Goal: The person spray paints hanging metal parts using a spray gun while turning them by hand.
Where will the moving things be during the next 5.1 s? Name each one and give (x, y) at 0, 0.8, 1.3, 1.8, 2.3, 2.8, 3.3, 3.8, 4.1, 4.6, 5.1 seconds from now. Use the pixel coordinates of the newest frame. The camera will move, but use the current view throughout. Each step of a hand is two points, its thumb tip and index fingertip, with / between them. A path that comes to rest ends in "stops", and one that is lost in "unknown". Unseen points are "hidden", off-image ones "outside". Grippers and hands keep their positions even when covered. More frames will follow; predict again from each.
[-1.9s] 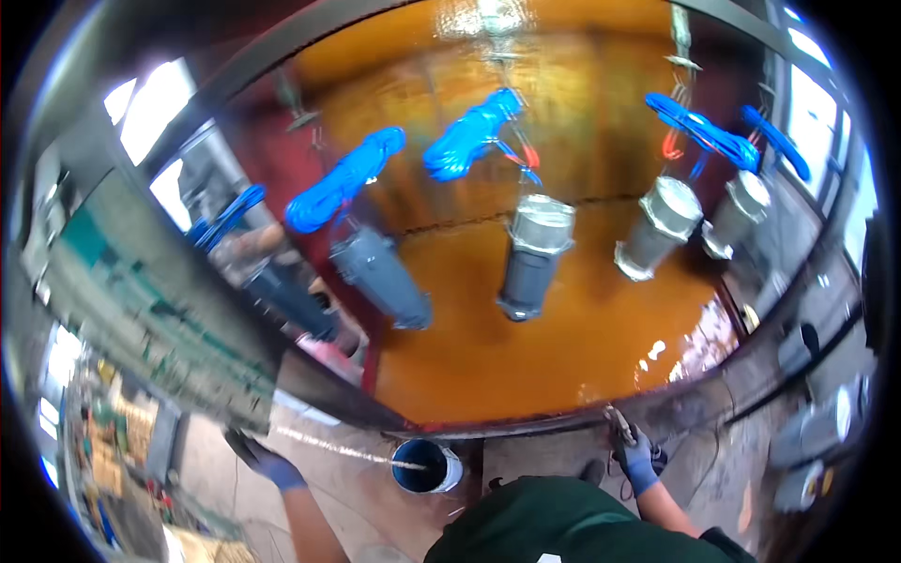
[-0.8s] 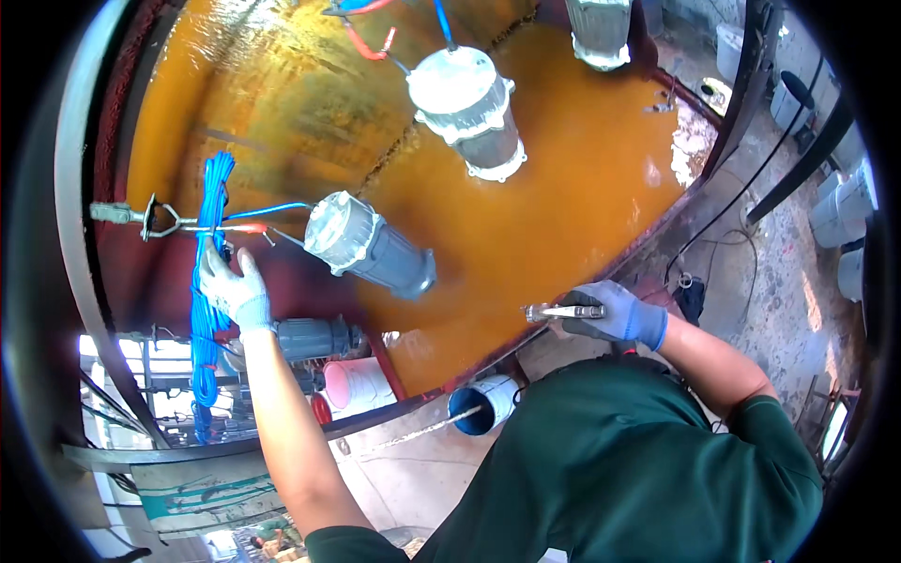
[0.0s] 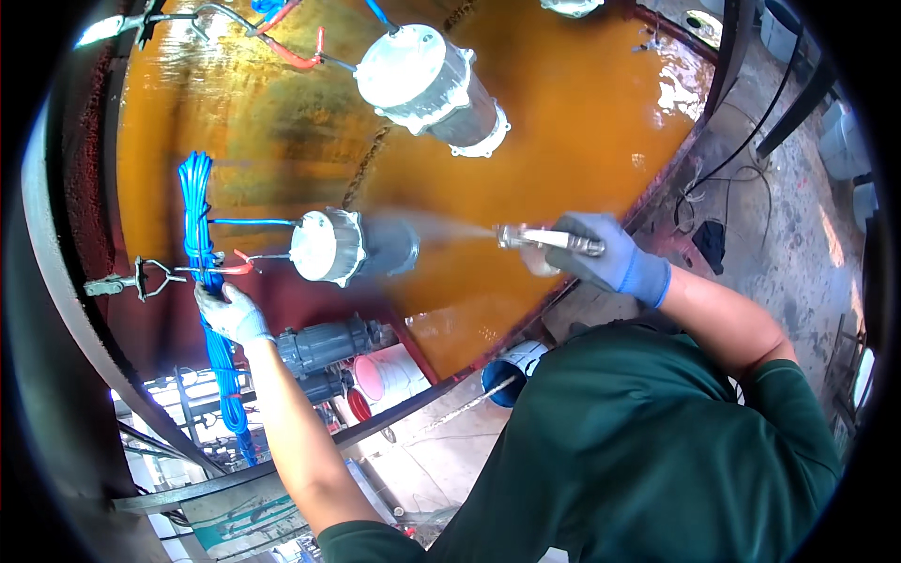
metal spray gun: (546, 242) (559, 248) (533, 283) (522, 308) (543, 258) (548, 279) (546, 263) (545, 240) (521, 245) (504, 249) (451, 168)
metal pump with coiled blue cable: (352, 246) (365, 269) (354, 270) (358, 267) (365, 271) (362, 263) (363, 255) (356, 259) (354, 255) (351, 254) (341, 257)
left hand: (224, 284)/(199, 283) (210, 286)/(185, 280) (215, 224)/(188, 210) (219, 223)/(192, 207) (218, 224)/(189, 212) (213, 268)/(179, 259) (213, 345)/(192, 329) (224, 378)/(205, 358) (222, 378)/(204, 365) (211, 329)/(179, 317) (227, 347)/(211, 336)
right hand: (552, 270)/(554, 256) (561, 272)/(563, 258) (544, 301)/(548, 281) (533, 320)/(532, 302) (545, 281)/(555, 268) (555, 293)/(555, 277) (560, 275)/(567, 254) (559, 252)/(567, 233) (534, 257)/(542, 241) (519, 273)/(517, 249) (452, 213)/(474, 189)

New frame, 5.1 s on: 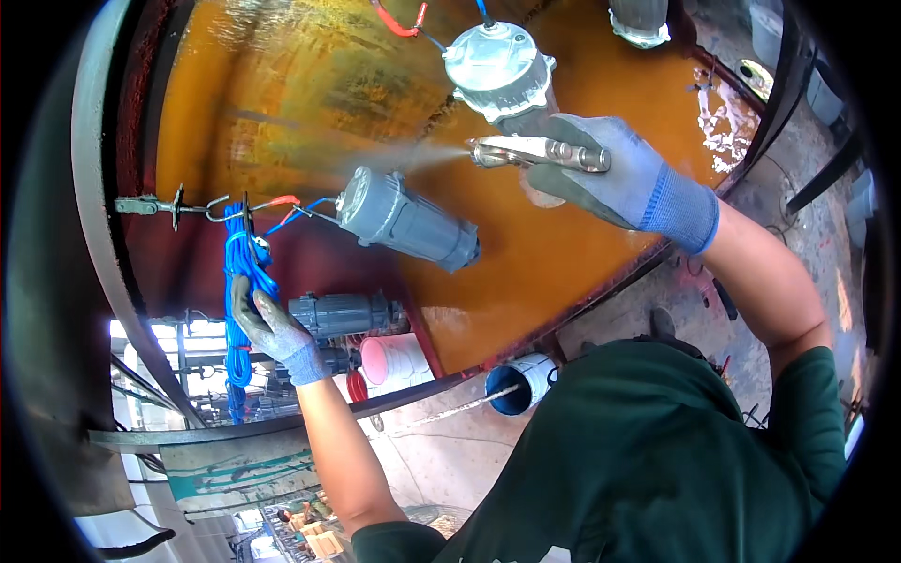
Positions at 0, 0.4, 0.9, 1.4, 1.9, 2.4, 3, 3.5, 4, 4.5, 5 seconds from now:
metal spray gun: (538, 155) (544, 206) (553, 172) (510, 151) (353, 160) (439, 218) (428, 148) (343, 193) (360, 258) (435, 285) (395, 246)
metal pump with coiled blue cable: (404, 221) (396, 215) (397, 223) (387, 242) (387, 242) (387, 242) (387, 242) (355, 250) (353, 263) stops
left hand: (256, 291)/(241, 279) (255, 296)/(244, 290) (266, 299)/(250, 295) (517, 406)/(520, 405) (543, 433)/(546, 433) (546, 426)/(548, 426) (525, 410)/(527, 408) (238, 334)/(232, 314) (248, 321)/(233, 302) (282, 312)/(254, 289) (275, 299)/(259, 290)
right hand: (534, 195)/(553, 179) (552, 219)/(562, 204) (561, 197)/(570, 183) (522, 174)/(526, 142) (385, 193)/(410, 179) (450, 229)/(468, 191) (450, 189)/(469, 176) (360, 232)/(383, 201) (368, 279)/(392, 233) (447, 308)/(433, 278) (402, 272)/(416, 256)

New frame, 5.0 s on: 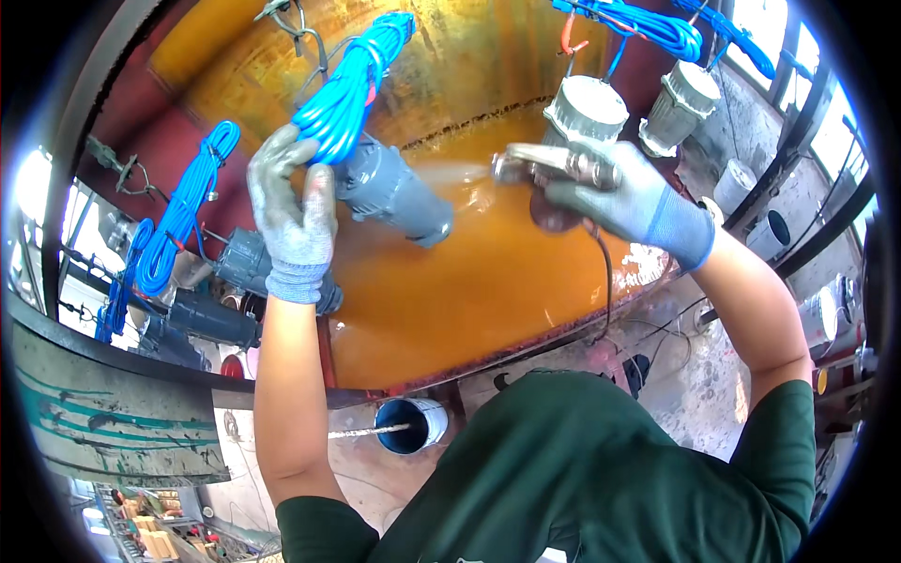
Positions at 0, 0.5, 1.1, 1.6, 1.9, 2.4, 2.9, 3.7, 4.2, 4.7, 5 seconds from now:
metal spray gun: (553, 169) (587, 103) (547, 64) (524, 75) (519, 33) (580, 78) (614, 165) (615, 218) (606, 157) (574, 239) (593, 201)
metal pump with coiled blue cable: (393, 193) (412, 191) (446, 183) (422, 174) (415, 171) (428, 191) (442, 192) (437, 174) (445, 179) (432, 178) (411, 195)
left hand: (323, 167)/(309, 146) (222, 185)/(195, 174) (303, 128)/(301, 110) (315, 143)/(304, 145) (275, 155)/(277, 151) (255, 154)/(247, 153) (268, 145)/(262, 146) (298, 163)/(278, 161) (322, 163)/(306, 141) (349, 140)/(340, 101) (227, 141)/(205, 120)
right hand: (554, 191)/(556, 189) (587, 121)/(577, 111) (564, 89)/(548, 79) (539, 99)/(545, 83) (526, 47)/(517, 45) (587, 103)/(584, 100) (629, 189)/(613, 176) (613, 237)/(605, 228) (610, 190)/(613, 178) (587, 263)/(588, 252) (588, 224)/(577, 208)

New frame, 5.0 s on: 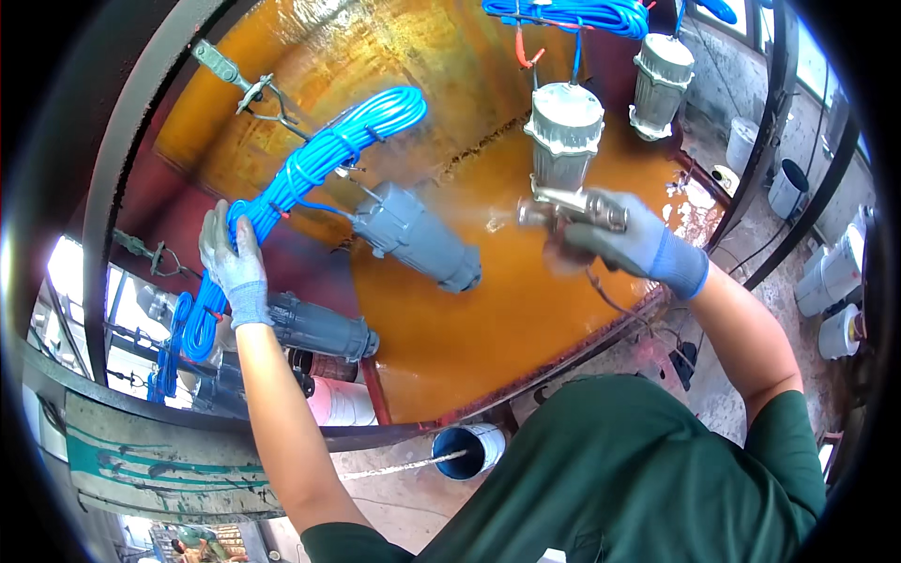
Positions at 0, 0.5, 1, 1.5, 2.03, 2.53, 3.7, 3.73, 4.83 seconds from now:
metal spray gun: (570, 213) (564, 238) (559, 207) (561, 220) (531, 276) (461, 157) (571, 360) (573, 351) (613, 351)
left hand: (242, 220)/(219, 203) (254, 226)/(247, 208) (292, 210)/(276, 189) (325, 231)/(319, 201) (473, 420)/(477, 420) (484, 470)/(486, 473) (475, 481)/(474, 477) (475, 484)/(474, 479) (353, 289)/(326, 261)
right hand: (568, 236)/(559, 222) (564, 261)/(550, 242) (555, 229)/(555, 223) (566, 262)/(569, 249) (552, 295)/(557, 268) (474, 202)/(486, 179) (575, 377)/(578, 355) (570, 372)/(574, 350) (605, 367)/(612, 356)

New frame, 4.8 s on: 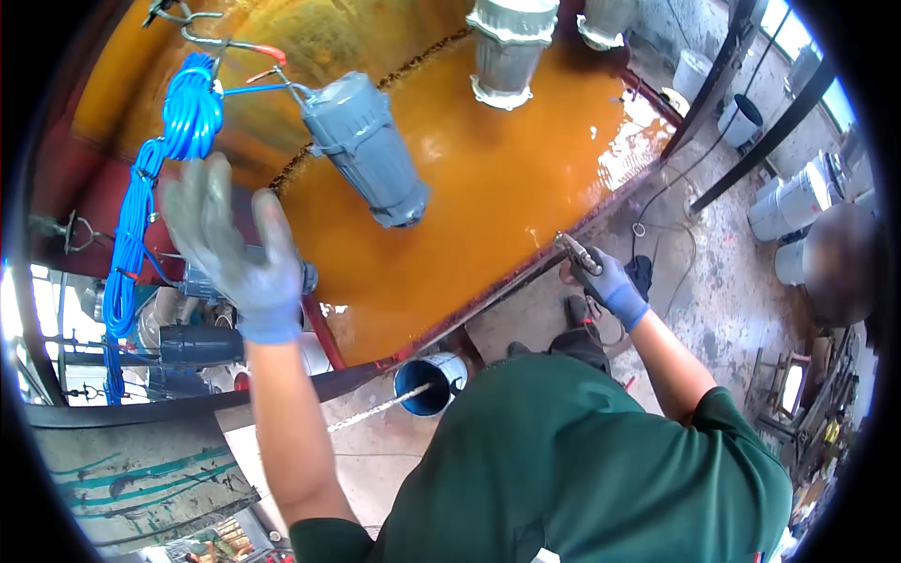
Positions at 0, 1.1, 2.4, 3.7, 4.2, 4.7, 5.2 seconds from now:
metal spray gun: (579, 255) (577, 204) (586, 206) (572, 191) (637, 188) (649, 155) (639, 152)
metal pump with coiled blue cable: (365, 149) (365, 149) (380, 121) (382, 122) (471, 91) stops
metal pump with coiled blue cable: (508, 46) (508, 46) (508, 46) (508, 46) (508, 46) (524, 35) (546, 24)
left hand: (271, 195)/(234, 161) (408, 355)/(408, 357) (212, 110)/(173, 104) outside outside outside outside
right hand: (573, 272)/(578, 260) (583, 218)/(578, 211) (593, 221)/(587, 212) (581, 197)/(580, 191) (634, 198)/(632, 194) (647, 164)/(646, 169) (645, 157)/(645, 162)

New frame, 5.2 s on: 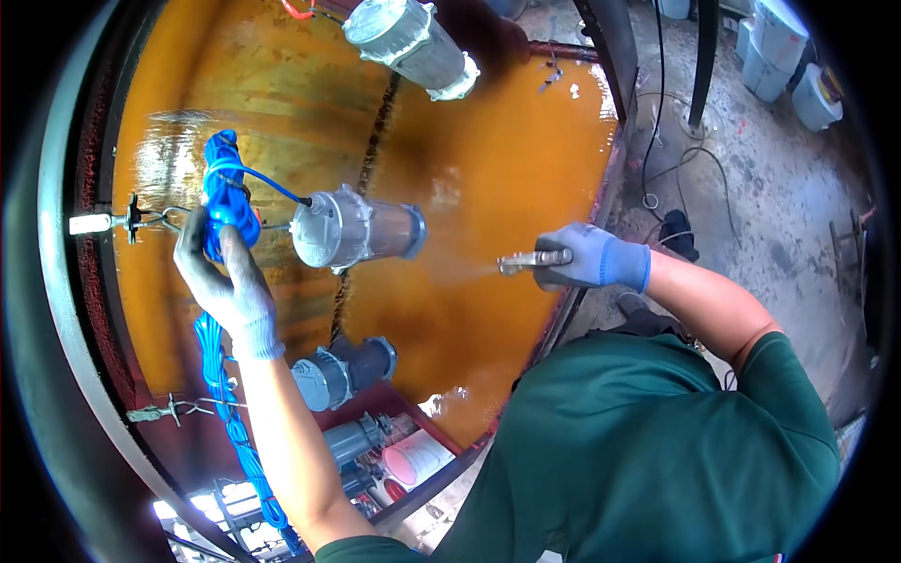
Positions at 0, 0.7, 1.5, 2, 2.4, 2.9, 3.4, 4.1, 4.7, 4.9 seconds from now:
metal spray gun: (534, 262) (533, 225) (567, 200) (540, 254) (542, 252) (541, 168) (563, 208) (583, 153) (587, 200) (575, 235)
metal pump with coiled blue cable: (356, 229) (361, 215) (380, 211) (370, 223) (370, 223) (370, 223) (378, 214) (408, 204) (386, 203) (380, 203)
left hand: (223, 231)/(197, 213) (208, 313)/(183, 304) (235, 299)/(215, 281) (323, 337)/(303, 323) (504, 407)/(504, 406) (507, 419)/(506, 415) (279, 316)/(232, 304) (203, 290)/(175, 275) (221, 288)/(209, 286) (220, 280)/(208, 278)
right hand: (540, 268)/(549, 261) (542, 236)/(550, 231) (575, 234)/(583, 222) (549, 266)/(557, 254) (552, 267)/(558, 253) (546, 202)/(553, 197) (570, 230)/(573, 220) (589, 177)/(590, 166) (586, 222)/(589, 214) (582, 256)/(582, 248)

